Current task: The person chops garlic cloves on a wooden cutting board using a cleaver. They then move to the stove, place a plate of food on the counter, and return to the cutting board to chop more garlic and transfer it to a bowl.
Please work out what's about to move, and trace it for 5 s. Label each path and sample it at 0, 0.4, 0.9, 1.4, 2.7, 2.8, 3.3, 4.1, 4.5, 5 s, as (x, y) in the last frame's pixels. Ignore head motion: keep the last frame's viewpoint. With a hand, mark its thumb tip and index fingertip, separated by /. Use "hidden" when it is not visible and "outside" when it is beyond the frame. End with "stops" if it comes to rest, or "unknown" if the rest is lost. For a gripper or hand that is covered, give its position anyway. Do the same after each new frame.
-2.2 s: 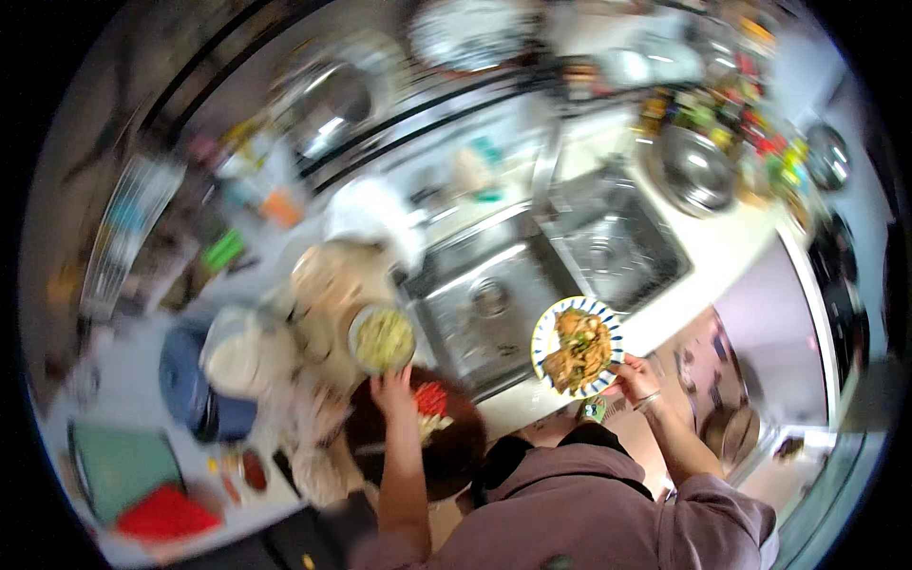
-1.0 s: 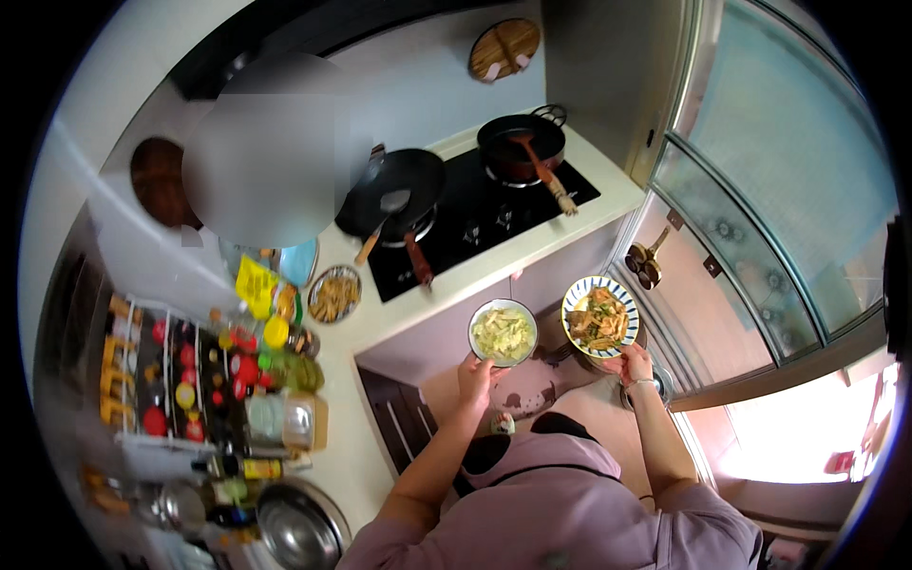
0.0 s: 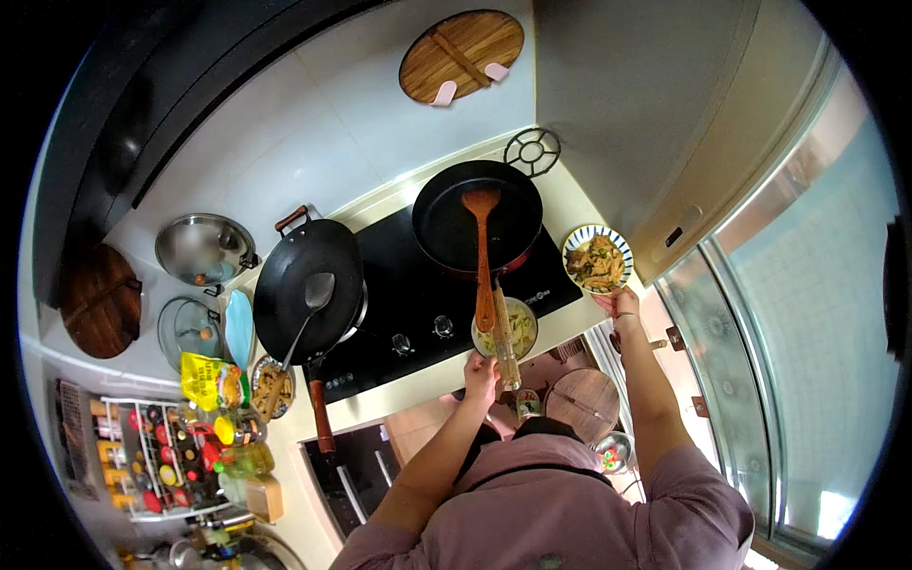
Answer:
bowl of pale green vegetables: (504, 329) (510, 309) stops
stove knob: (442, 326) (442, 326) (447, 329) (461, 317) (470, 313) (473, 310) (468, 313) (444, 327) stops
left hand: (496, 355)/(495, 347) (505, 336)/(501, 327) (463, 361)/(447, 343) (451, 383)/(443, 355) stops
right hand: (613, 289)/(610, 283) (603, 291)/(599, 300) (457, 345)/(457, 347) (474, 337)/(470, 312) (483, 323)/(483, 308) (488, 324)/(482, 304) (486, 329)/(478, 310) (529, 332)/(535, 332) (540, 305)/(550, 309) (483, 339)/(490, 337)

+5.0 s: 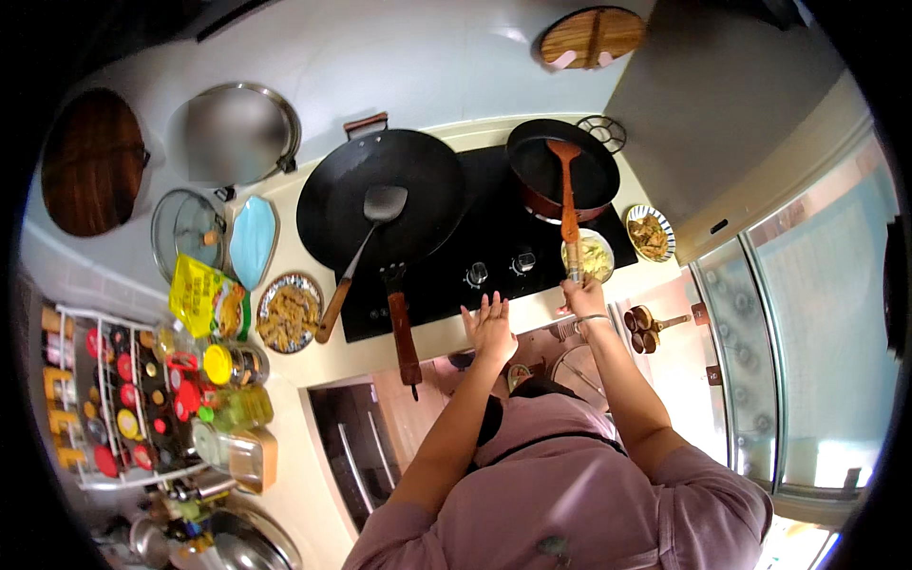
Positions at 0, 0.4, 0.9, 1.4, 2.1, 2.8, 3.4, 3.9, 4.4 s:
wooden spatula: (567, 185) (568, 177) (635, 200) (601, 172) (626, 187) (626, 187) (626, 187) hidden hidden
left hand: (507, 332)/(503, 300) (561, 269)/(573, 274) (567, 266)/(573, 273) (591, 280)/(581, 274) (574, 285)/(565, 279) (542, 287)/(541, 293) (467, 483)/(434, 489) outside outside
right hand: (564, 279)/(566, 279) (543, 226)/(571, 208) (666, 229)/(657, 220) (634, 211)/(627, 198) (587, 271)/(589, 266) (602, 301)/(604, 304) (491, 445)/(476, 438) outside outside

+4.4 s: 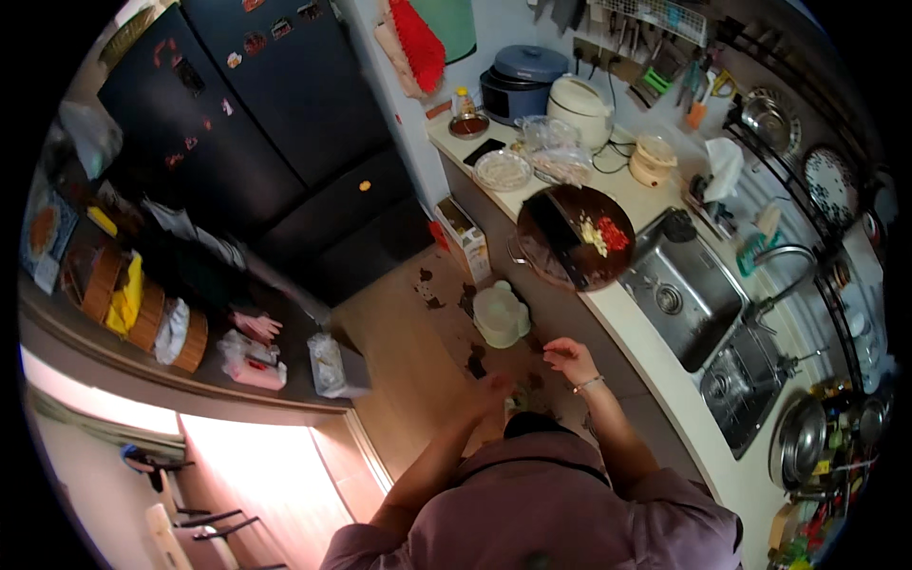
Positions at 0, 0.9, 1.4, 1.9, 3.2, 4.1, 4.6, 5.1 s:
patterned bowl of white mushroom strips: (503, 170) (502, 167) (544, 157) (578, 177) (568, 158) (588, 166) (600, 179) (599, 176)
black cleaver: (554, 228) (554, 228) (554, 228) (552, 214) (596, 230) (619, 233) (586, 236) (609, 236)
chopped garlic: (591, 237) (591, 237) (591, 237) (591, 237) (591, 237) (591, 237) (574, 253) (577, 259)
chopped red chili: (611, 234) (611, 234) (611, 234) (611, 234) (611, 234) (609, 241) (594, 237) (578, 233)
left hand: (515, 386)/(512, 376) (480, 184)/(482, 184) (515, 189)/(522, 187) (548, 199)/(554, 197) (539, 183)/(546, 180) (563, 184)/(569, 183) (576, 199)/(581, 199) (576, 198)/(581, 199)
right hand: (546, 354)/(545, 348) (512, 206)/(520, 208) (552, 210)/(563, 210) (561, 257)/(576, 253) (580, 267)/(583, 274) (630, 293)/(630, 292) (598, 295)/(604, 286) (618, 299)/(624, 291)

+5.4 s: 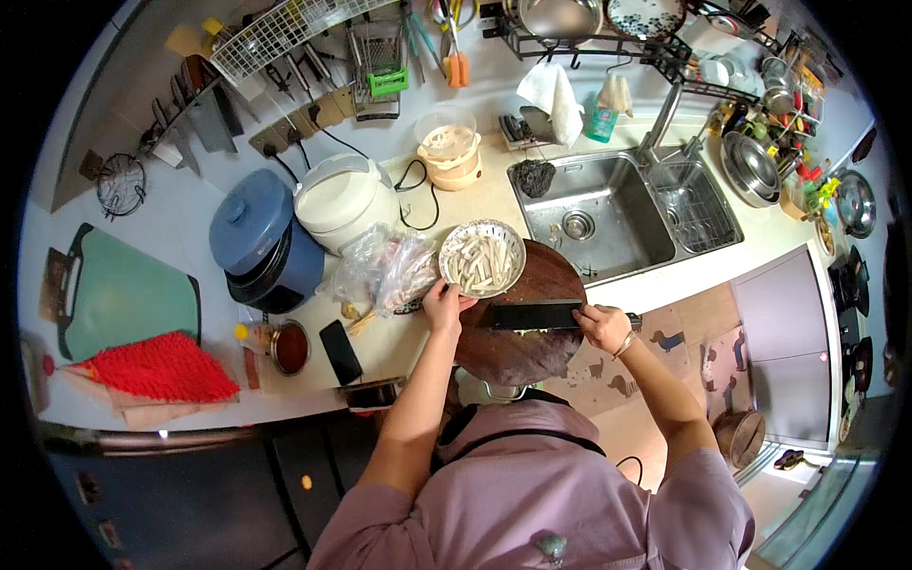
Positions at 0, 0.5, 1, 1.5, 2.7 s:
patterned bowl of white mushroom strips: (482, 258) (480, 259) (482, 264) (475, 272) (467, 281)
black cleaver: (536, 315) (555, 302) (565, 301) (549, 266) (536, 287)
black smartphone: (341, 352) (341, 352) (341, 352) (341, 352) (394, 392)
left hand: (457, 282)/(458, 274) (457, 287)/(456, 277) (461, 292)/(457, 281) (458, 301)/(453, 288) (419, 426)/(404, 392)
right hand: (585, 325)/(578, 314) (608, 323)/(602, 311) (616, 325)/(610, 311) (572, 298)/(567, 278) (403, 421)/(396, 380)

